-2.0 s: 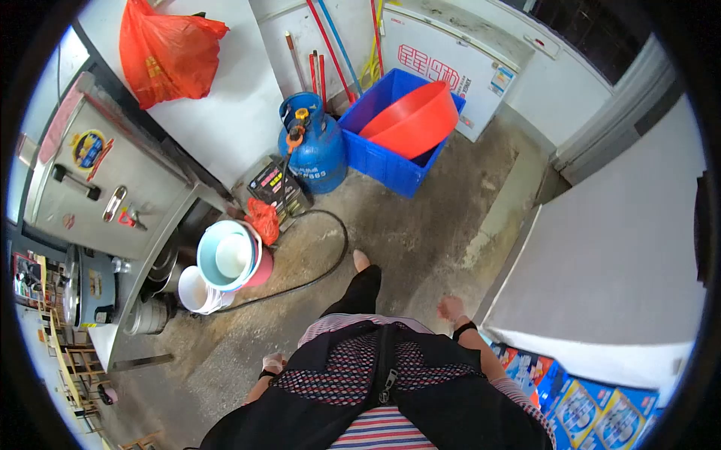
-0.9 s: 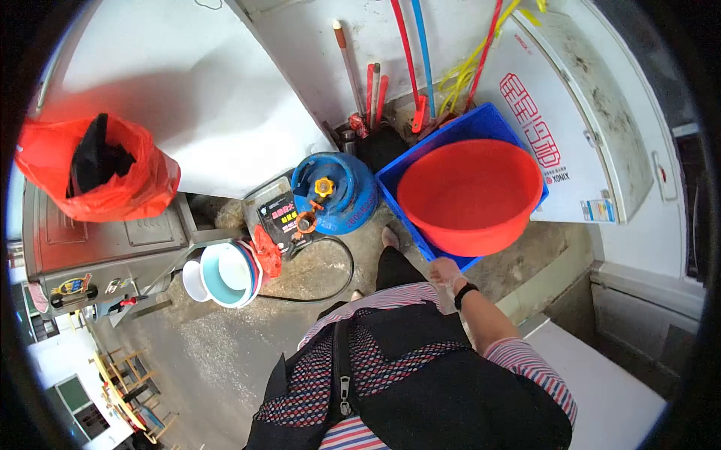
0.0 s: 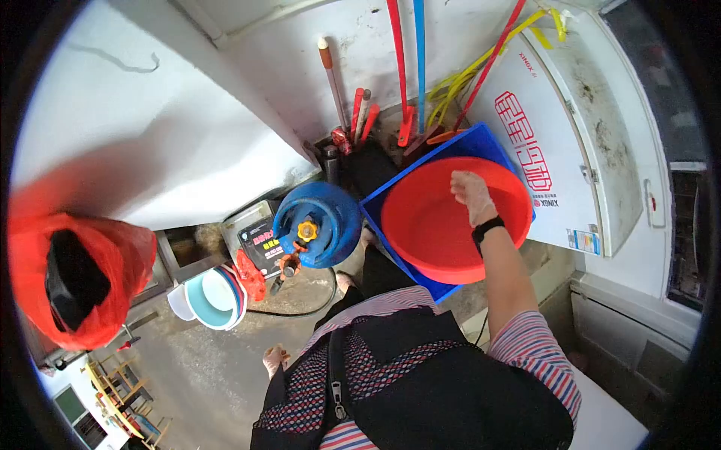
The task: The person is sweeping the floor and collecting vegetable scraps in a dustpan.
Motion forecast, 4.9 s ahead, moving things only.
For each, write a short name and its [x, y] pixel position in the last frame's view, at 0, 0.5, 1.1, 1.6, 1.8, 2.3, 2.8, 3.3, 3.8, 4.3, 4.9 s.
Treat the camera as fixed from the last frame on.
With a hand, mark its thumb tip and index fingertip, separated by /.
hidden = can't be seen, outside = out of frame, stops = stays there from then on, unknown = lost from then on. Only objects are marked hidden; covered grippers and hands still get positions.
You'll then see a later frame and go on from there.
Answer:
blue-handled broom with red head: [420, 65] [421, 50] [513, 115] [495, 168] [495, 198] [482, 369] outside outside [198, 449] outside outside
black dustpan with red handle: [370, 160] [370, 160] [370, 160] [383, 159] [383, 159] [375, 214] outside outside outside outside outside
left hand: [278, 343]/[279, 343] [253, 288]/[251, 285] [374, 118]/[367, 107] [379, 127]/[374, 126] [379, 142]/[372, 139] [348, 243]/[338, 238] outside outside outside outside outside
right hand: [458, 171]/[457, 175] [430, 37]/[414, 49] [493, 93]/[495, 102] [550, 189]/[546, 196] [548, 245]/[543, 248] outside outside outside outside outside outside

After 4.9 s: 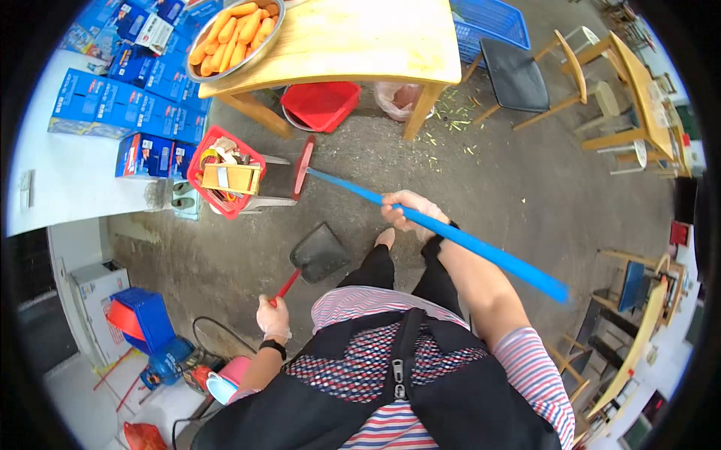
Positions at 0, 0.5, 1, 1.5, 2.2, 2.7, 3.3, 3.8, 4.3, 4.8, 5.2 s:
blue-handled broom with red head: [377, 199] [533, 177] [575, 128] [565, 110] [572, 109] [565, 109] [575, 110] [566, 126] [573, 104] [561, 99] [529, 95]
black dustpan with red handle: [318, 254] [385, 262] [455, 211] [468, 165] [511, 178] [513, 205] [500, 194] [521, 179] [532, 174] [480, 163] [481, 159]
wooden chair with black seat: [518, 77] [518, 77] [518, 77] [518, 77] [518, 77] [518, 77] [562, 92] [564, 109] stops
left hand: [277, 294]/[270, 298] [334, 328]/[331, 334] [405, 302]/[407, 308] [448, 237]/[448, 244] [514, 270]/[514, 276] [511, 270]/[510, 276] [517, 250]/[517, 257] [521, 249]/[520, 253] [528, 250]/[527, 255] [482, 234]/[480, 243] [464, 219]/[461, 227]
right hand: [383, 196]/[389, 203] [553, 177]/[553, 178] [588, 132]/[588, 132] [582, 112]/[577, 113] [580, 111]/[583, 113] [568, 106]/[573, 109] [595, 119]/[586, 116] [599, 136]/[586, 128] [591, 129]/[585, 124] [571, 114]/[568, 114] [539, 118]/[538, 116]

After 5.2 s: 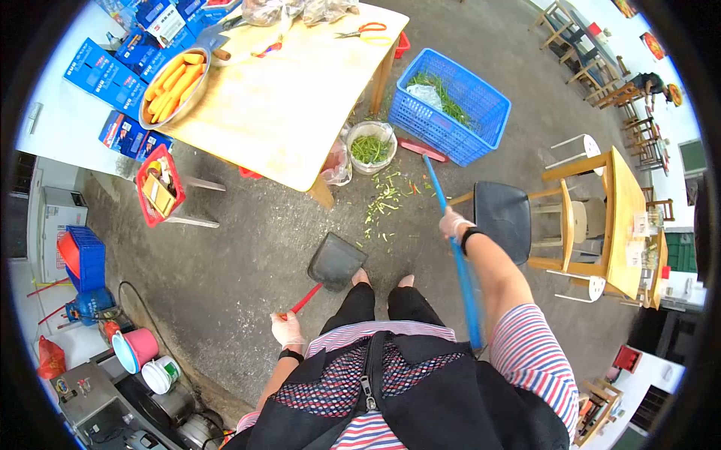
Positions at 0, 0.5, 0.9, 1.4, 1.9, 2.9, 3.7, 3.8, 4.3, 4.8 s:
blue-handled broom with red head: [444, 206] [448, 226] [445, 235] [439, 239] [442, 254] [440, 263] [434, 304] [443, 299] [423, 347] [455, 351]
black dustpan with red handle: [336, 262] [337, 253] [347, 247] stops
pile of green vegetable scraps: [383, 200] [383, 200] [383, 200] [384, 207] [386, 213] [387, 223] stops
left hand: [290, 310]/[285, 315] [299, 296]/[294, 300] [312, 283]/[307, 285] [312, 281]/[307, 283] [313, 289]/[311, 292] [310, 263]/[306, 267] [310, 259]/[305, 260] [307, 257]/[303, 258] [307, 255]/[301, 254] [298, 248]/[292, 248]
right hand: [444, 233]/[446, 231] [465, 265]/[465, 246] [471, 280]/[468, 255] [473, 289]/[468, 266] [479, 302]/[471, 277] [440, 296]/[450, 275] [431, 347]/[442, 324] [437, 333]/[449, 313] [406, 409]/[421, 388] [434, 378]/[446, 366]

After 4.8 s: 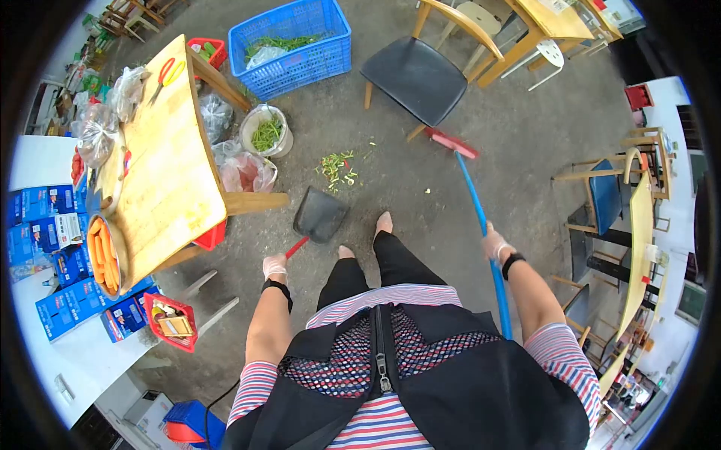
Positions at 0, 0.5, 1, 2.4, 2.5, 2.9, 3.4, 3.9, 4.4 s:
blue-handled broom with red head: [478, 208] [445, 252] [360, 241] [356, 281] [366, 259] [368, 216] [376, 252] [355, 297] [353, 279]
black dustpan with red handle: [320, 216] [304, 216] [293, 217] [292, 221] [294, 216] [295, 221] [293, 225] [290, 236] [288, 239]
pile of green vegetable scraps: [337, 169] [337, 169] [337, 169] [312, 222] [314, 216] [311, 219] [309, 219] [304, 232] [303, 238]
left hand: [282, 255]/[280, 259] [274, 243]/[272, 245] [281, 241]/[283, 245] [275, 231]/[278, 231] [274, 240]/[280, 238] [271, 245]/[275, 247] [268, 252]/[270, 254] [269, 261]/[271, 262] [267, 270]/[269, 272]
right hand: [483, 247]/[484, 228] [446, 288]/[458, 266] [376, 300]/[384, 266] [402, 343]/[398, 311] [410, 326]/[405, 292] [388, 262]/[388, 234] [414, 314]/[410, 282] [402, 351]/[397, 322] [398, 336]/[393, 308]

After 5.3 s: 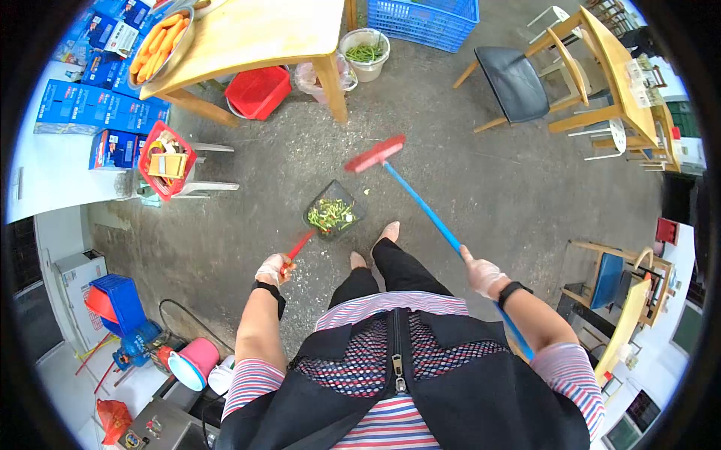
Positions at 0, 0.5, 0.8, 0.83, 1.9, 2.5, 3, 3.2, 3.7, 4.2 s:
blue-handled broom with red head: [436, 219] [423, 253] [424, 290] [429, 283] [516, 102] [488, 3] outside outside outside outside
black dustpan with red handle: [332, 213] [338, 242] [344, 242] [345, 240] outside outside outside outside outside outside
blue perforated plastic crate of greens: [422, 20] [422, 20] [422, 20] [422, 20] [422, 20] [422, 20] [422, 20] [422, 20] outside outside
pile of green vegetable scraps: [331, 215] [338, 245] [343, 244] [344, 244] outside hidden hidden hidden hidden hidden
left hand: [289, 257]/[290, 254] [325, 272]/[328, 268] [323, 268]/[331, 259] [325, 266]/[331, 261] outside outside outside outside outside outside
right hand: [477, 271]/[468, 244] [451, 311]/[450, 284] [468, 354]/[469, 325] [471, 349]/[474, 320] [556, 147]/[543, 150] [549, 31]/[538, 30] outside outside outside outside

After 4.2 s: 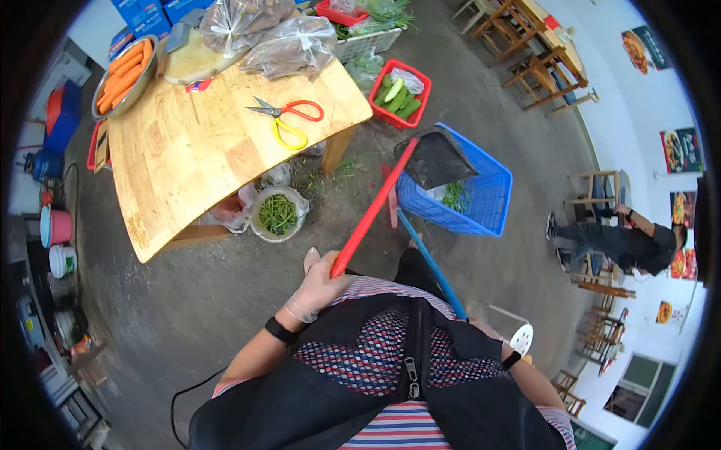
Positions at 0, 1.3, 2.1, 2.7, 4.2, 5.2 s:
blue-handled broom with red head: [428, 259] [437, 214] [370, 181] [375, 215] [340, 179] [333, 182]
black dustpan with red handle: [433, 160] [375, 263] [337, 279] [331, 285] [331, 282] [334, 287]
crumpled clear plastic bag: [276, 175] [276, 175] [276, 175] [276, 175] [279, 182] [308, 219]
left hand: [347, 275]/[345, 255] [388, 344]/[388, 339] [365, 316]/[366, 318] [355, 317]/[356, 320] [367, 331]/[371, 327] [387, 326]/[389, 323]
right hand: [458, 321]/[455, 323] [479, 242]/[479, 237] [404, 191]/[401, 183] [425, 214]/[421, 208] [357, 189]/[355, 185] [350, 192]/[351, 190]

